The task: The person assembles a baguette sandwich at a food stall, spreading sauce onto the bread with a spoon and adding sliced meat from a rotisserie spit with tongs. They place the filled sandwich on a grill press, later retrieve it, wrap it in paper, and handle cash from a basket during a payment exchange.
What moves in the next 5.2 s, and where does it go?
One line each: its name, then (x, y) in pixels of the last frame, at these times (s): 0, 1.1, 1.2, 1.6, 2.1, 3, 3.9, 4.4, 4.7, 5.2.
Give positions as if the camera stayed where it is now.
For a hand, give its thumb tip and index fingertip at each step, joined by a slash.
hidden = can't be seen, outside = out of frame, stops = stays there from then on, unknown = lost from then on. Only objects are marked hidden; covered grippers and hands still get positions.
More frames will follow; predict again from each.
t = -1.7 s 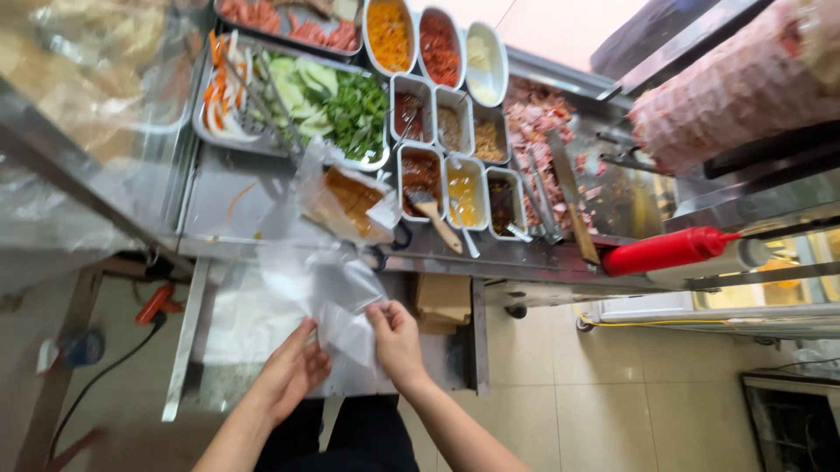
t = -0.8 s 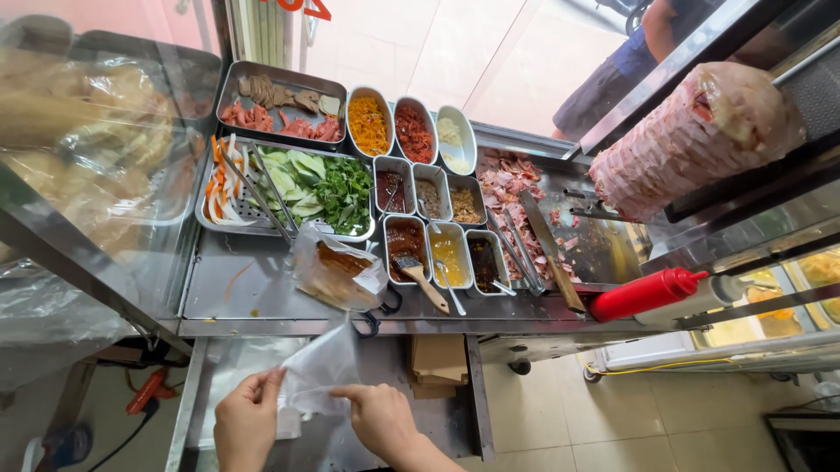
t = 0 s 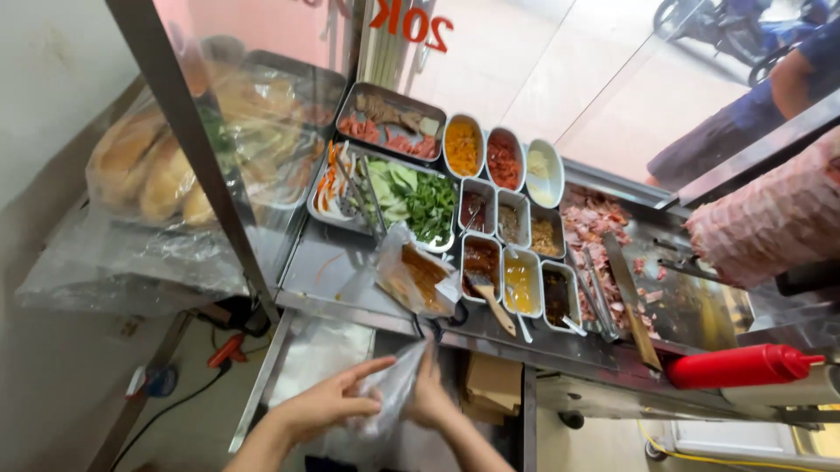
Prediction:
clear plastic bag: (391, 387) (384, 370) (388, 375) (418, 375) (409, 366) hidden hidden hidden hidden hidden
left hand: (374, 405)/(383, 359) (334, 368)/(346, 338) (338, 373)/(348, 353) (398, 367)/(384, 335) (420, 410)/(410, 361) outside outside outside outside outside
right hand: (398, 407)/(433, 340) (427, 392)/(417, 364) (431, 398)/(425, 369) (460, 383)/(462, 370) outside outside outside outside outside outside

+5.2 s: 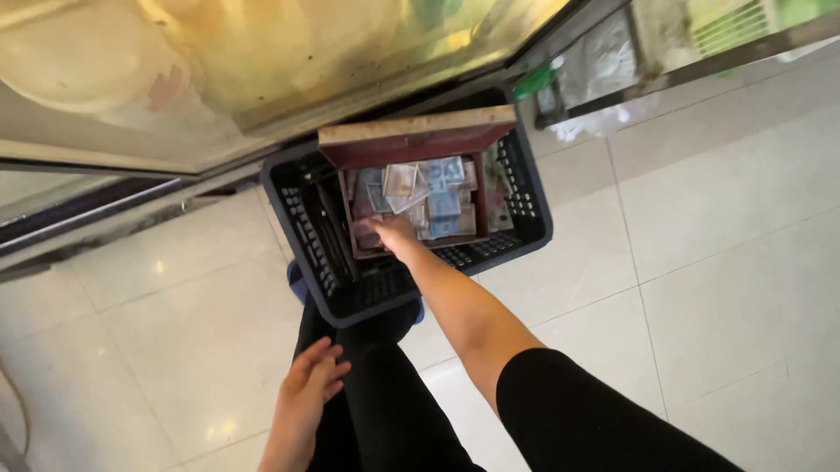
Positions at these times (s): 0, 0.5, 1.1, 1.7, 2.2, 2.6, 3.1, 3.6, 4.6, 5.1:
bunch of mixed-colour banknotes: (371, 229) (332, 282) (327, 267) (317, 289) (299, 327) outside outside hidden outside hidden
left hand: (325, 360)/(326, 344) (339, 274)/(350, 271) (336, 260)/(340, 257) (328, 290)/(336, 287) (278, 323)/(312, 303) outside outside outside outside outside
right hand: (368, 225)/(375, 227) (407, 231)/(406, 232) (438, 233)/(435, 227) (447, 197)/(464, 187) (321, 315)/(322, 320) outside outside unknown

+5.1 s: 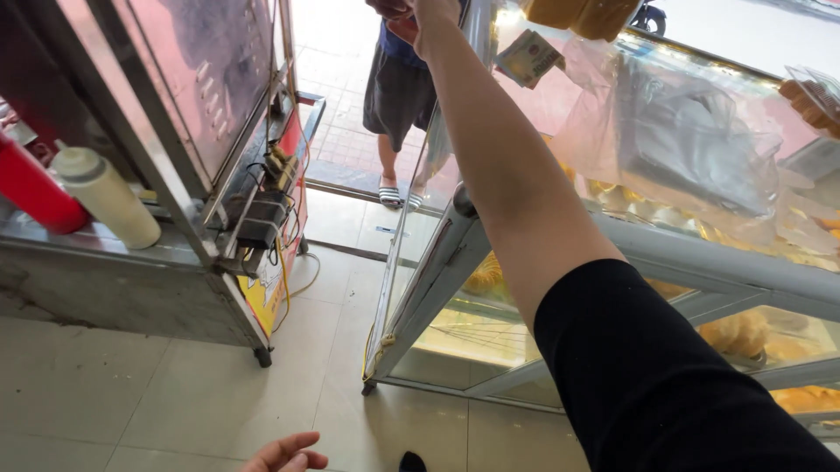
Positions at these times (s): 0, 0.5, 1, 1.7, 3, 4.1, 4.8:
pink banknote: hidden hidden hidden (589, 43) outside outside hidden
folded banknote: (528, 59) (528, 59) (513, 66) (515, 29) outside hidden hidden
left hand: (311, 450)/(318, 437) (380, 336)/(391, 324) (538, 44)/(496, 33) (525, 19)/(518, 31) outside outside outside

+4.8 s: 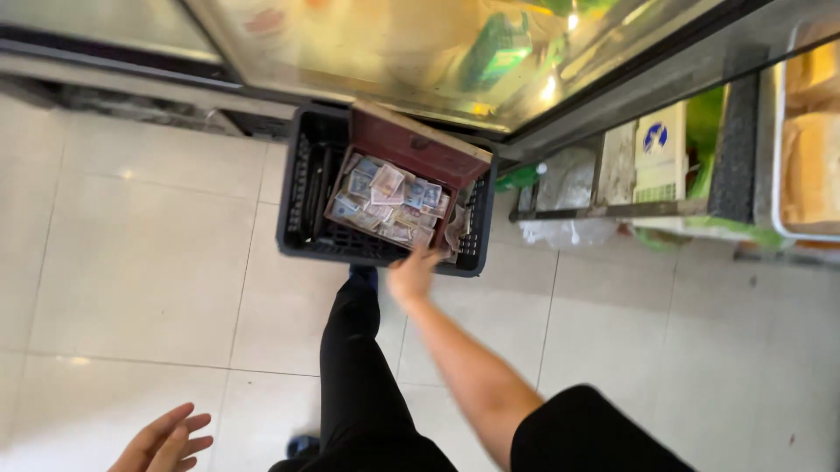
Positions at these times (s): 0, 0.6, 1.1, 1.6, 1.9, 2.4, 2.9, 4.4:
left hand: (179, 425)/(179, 417) outside unknown
right hand: (396, 266)/(411, 248) outside outside outside outside outside outside outside

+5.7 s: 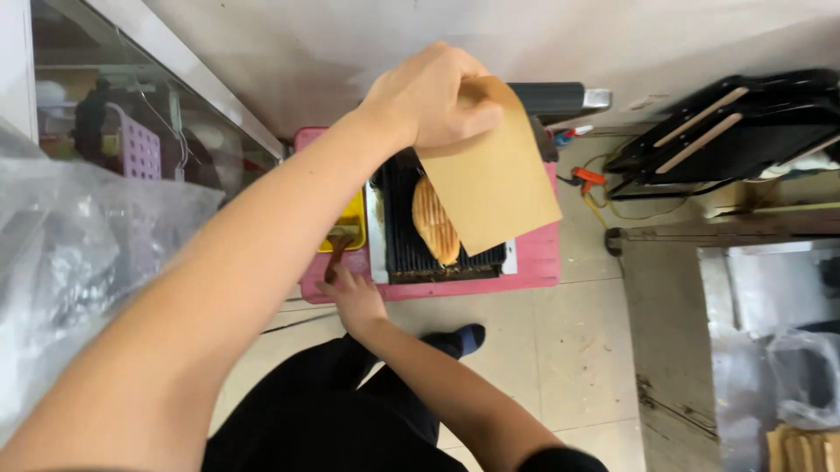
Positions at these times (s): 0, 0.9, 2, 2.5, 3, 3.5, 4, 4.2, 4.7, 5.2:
brown paper wrapper: (492, 177) (482, 104) (491, 124) (502, 125) (519, 131) (507, 310) outside outside outside outside
metal tongs: (304, 315) (433, 277) (391, 279) (375, 269) (465, 260) (525, 361) outside outside outside outside
grill press lid: (505, 102) (506, 63) hidden (493, 82) (456, 57) (440, 151) hidden hidden hidden hidden
basting brush with dark wooden handle: (337, 252) (426, 183) (408, 230) (379, 219) (398, 236) hidden hidden hidden hidden hidden
toasted baguette sandwich: (434, 220) (434, 220) (434, 220) (434, 220) (435, 229) (514, 318) outside outside outside outside
left hand: (489, 113)/(493, 94) (484, 57)/(485, 33) (483, 50)/(464, 34) (481, 55)/(467, 39) (480, 53)/(483, 41) (447, 227)/(434, 221) unknown
right hand: (343, 303)/(322, 282) (444, 271)/(446, 242) (425, 292)/(408, 263) (377, 297)/(398, 276) (470, 283)/(474, 275) (522, 388)/(528, 375) outside outside outside outside

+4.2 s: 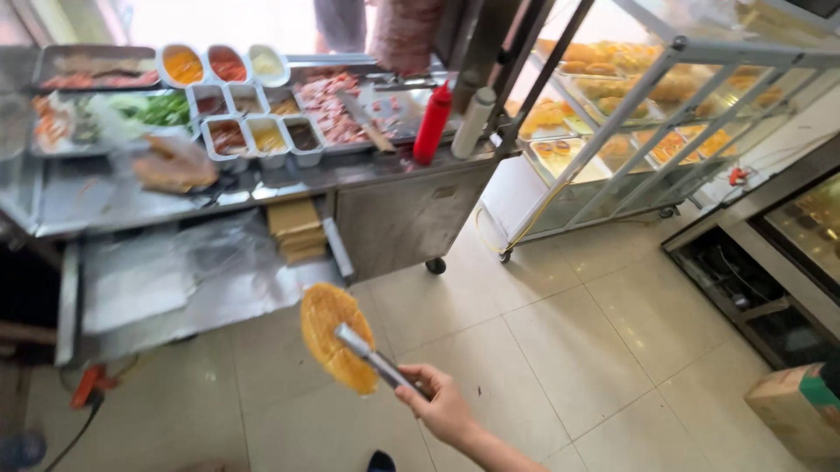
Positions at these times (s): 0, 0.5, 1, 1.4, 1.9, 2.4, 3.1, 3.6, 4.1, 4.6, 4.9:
clear plastic bag: (226, 249) (226, 249) (226, 249) (226, 249) (226, 249) (226, 249) (278, 208) (493, 239) (609, 221) (654, 132) (626, 39)
brown paper wrapper: outside (305, 285) (221, 220) (129, 223) (204, 254) (252, 211) (333, 257) (500, 244) (619, 201) (646, 104) (620, 24)
metal tongs: (381, 363) (372, 289) (278, 220) (333, 120) (337, 136) (337, 136) (337, 136) (337, 136) hidden hidden hidden
toasted baguette sandwich: (339, 337) (328, 262) (206, 200) (144, 224) (208, 247) (246, 197) (331, 249) (508, 236) (629, 186) (654, 98) (617, 28)
right hand: (398, 389)/(397, 371) (386, 312)/(384, 298) (278, 224)/(281, 211) (333, 139)/(340, 129) (271, 153)/(279, 143) (259, 206)/(263, 209) (350, 239)/(339, 249) (515, 249)/(502, 250) (627, 208)/(633, 207) (733, 113)/(739, 123) (701, 81)/(699, 80)

